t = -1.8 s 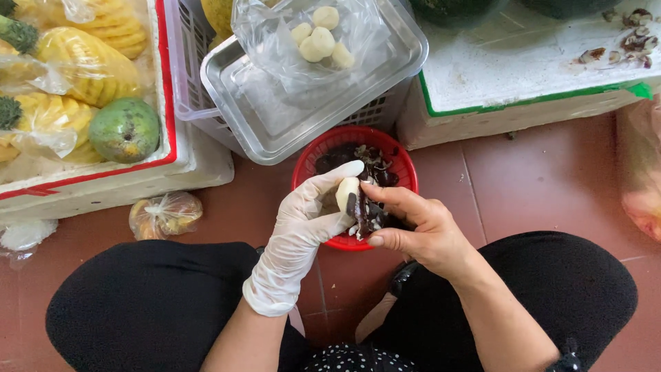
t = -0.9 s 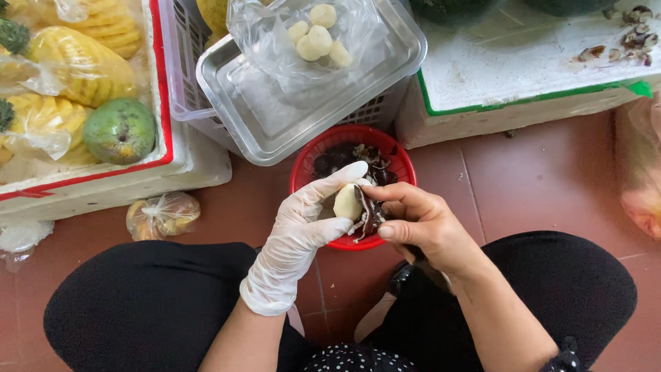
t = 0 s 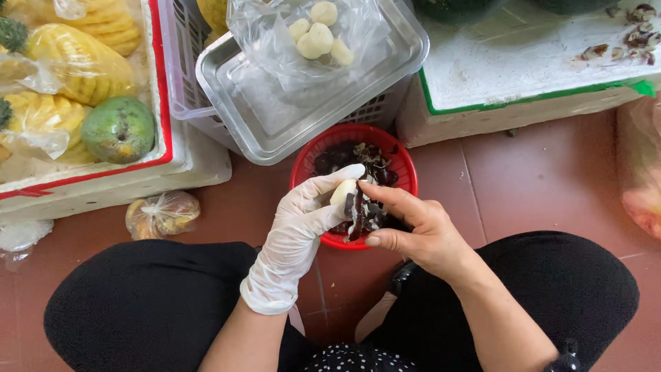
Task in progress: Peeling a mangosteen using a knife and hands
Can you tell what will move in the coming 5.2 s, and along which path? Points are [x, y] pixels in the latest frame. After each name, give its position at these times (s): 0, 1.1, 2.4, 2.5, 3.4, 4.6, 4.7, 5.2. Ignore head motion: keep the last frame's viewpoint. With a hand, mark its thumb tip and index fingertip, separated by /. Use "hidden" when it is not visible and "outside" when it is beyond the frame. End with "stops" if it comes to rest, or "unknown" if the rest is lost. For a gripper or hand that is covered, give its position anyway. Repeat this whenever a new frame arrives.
peeling knife: [370, 215] [380, 217] [374, 214] [371, 213] [376, 213] [377, 211] [379, 211] [399, 204]
left hand: [358, 199]/[353, 170] [359, 223]/[355, 170] [352, 217]/[348, 161] [355, 208]/[352, 165] [362, 210]/[351, 165] [364, 211]/[355, 166] [362, 212]/[355, 161] [347, 200]/[328, 134]
right hand: [367, 235]/[364, 187] [376, 230]/[365, 189] [371, 235]/[365, 193] [369, 233]/[363, 191] [370, 229]/[362, 191] [366, 224]/[361, 187] [370, 221]/[363, 188] [392, 220]/[390, 150]

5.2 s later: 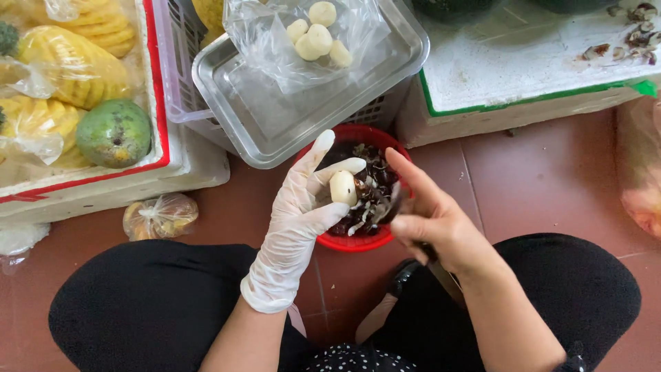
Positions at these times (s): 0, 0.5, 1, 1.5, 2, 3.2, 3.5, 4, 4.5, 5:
peeling knife: [401, 209] [372, 214] [403, 210] [377, 208] [383, 208] [382, 204] [395, 202] [377, 205] [395, 203] [379, 218]
left hand: [348, 206]/[328, 138] [353, 202]/[316, 135] [348, 203]/[306, 133] [356, 201]/[317, 134] [361, 209]/[319, 136] [359, 207]/[321, 139] [353, 201]/[299, 131] [356, 197]/[304, 132] [355, 195]/[306, 132] [324, 189]/[333, 154]
right hand: [393, 226]/[391, 153] [365, 236]/[357, 186] [406, 206]/[386, 169] [375, 228]/[369, 170] [377, 223]/[369, 176] [376, 216]/[374, 173] [392, 211]/[380, 167] [370, 225]/[364, 175] [399, 202]/[383, 168] [376, 238]/[371, 173]

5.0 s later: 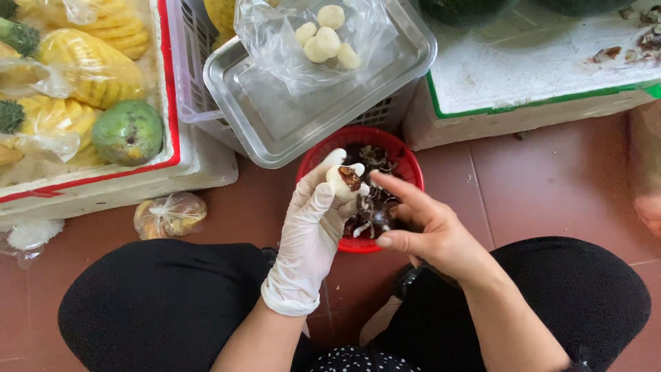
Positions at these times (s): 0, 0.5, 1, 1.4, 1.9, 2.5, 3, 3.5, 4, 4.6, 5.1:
small white fruit with dark peel: [344, 182] [347, 190] [347, 193] [352, 193] [352, 191] [350, 192] [354, 194] [346, 188] [348, 191] [351, 190] [346, 186]
peeling knife: [384, 219] [374, 221] [378, 222] [378, 222] [382, 219] [381, 218] [391, 217] [379, 217] [379, 216] [383, 214] [399, 207]
left hand: [329, 189]/[339, 155] [336, 192]/[342, 178] [342, 190]/[345, 170] [347, 195]/[349, 172] [357, 200]/[348, 170] [354, 199]/[345, 170] [351, 196]/[351, 168] [331, 183]/[338, 169] [337, 188]/[343, 175] [340, 186]/[346, 167] [337, 186]/[344, 165]
right hand: [381, 239]/[377, 175] [374, 247]/[367, 190] [377, 248]/[372, 192] [373, 247]/[368, 196] [374, 239]/[369, 195] [382, 231]/[375, 197] [397, 222]/[382, 192] [378, 242]/[380, 183] [374, 233]/[373, 189] [382, 227]/[376, 192] [399, 213]/[390, 190]

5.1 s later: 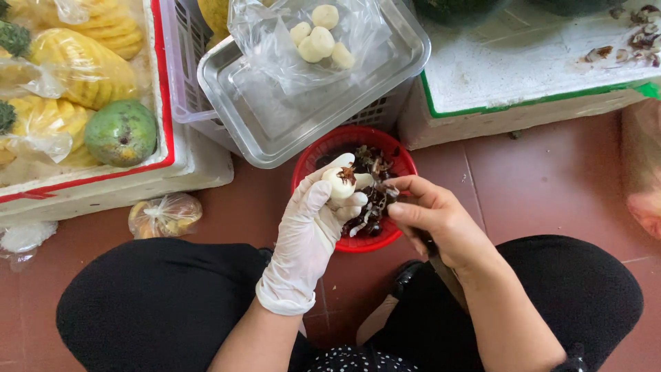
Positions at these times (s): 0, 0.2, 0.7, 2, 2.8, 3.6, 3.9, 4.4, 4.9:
small white fruit with dark peel: [340, 183] [340, 184] [345, 191] [350, 199] [350, 204] [349, 197] [351, 196] [356, 194] [346, 186]
peeling knife: [393, 204] [387, 209] [370, 216] [373, 221] [375, 227] [376, 220] [380, 219] [394, 215] [386, 211]
left hand: [331, 183]/[338, 162] [329, 180]/[339, 166] [330, 184]/[336, 182] [340, 188]/[351, 185] [345, 193]/[358, 192] [347, 191]/[356, 178] [345, 192]/[354, 176] [347, 189]/[357, 169] [337, 183]/[348, 161]
right hand: [393, 209]/[384, 187] [383, 226]/[387, 162] [369, 242]/[366, 190] [376, 244]/[366, 199] [378, 250]/[364, 206] [375, 241]/[364, 197] [378, 235]/[364, 192] [403, 221]/[381, 186] [387, 235]/[390, 166]

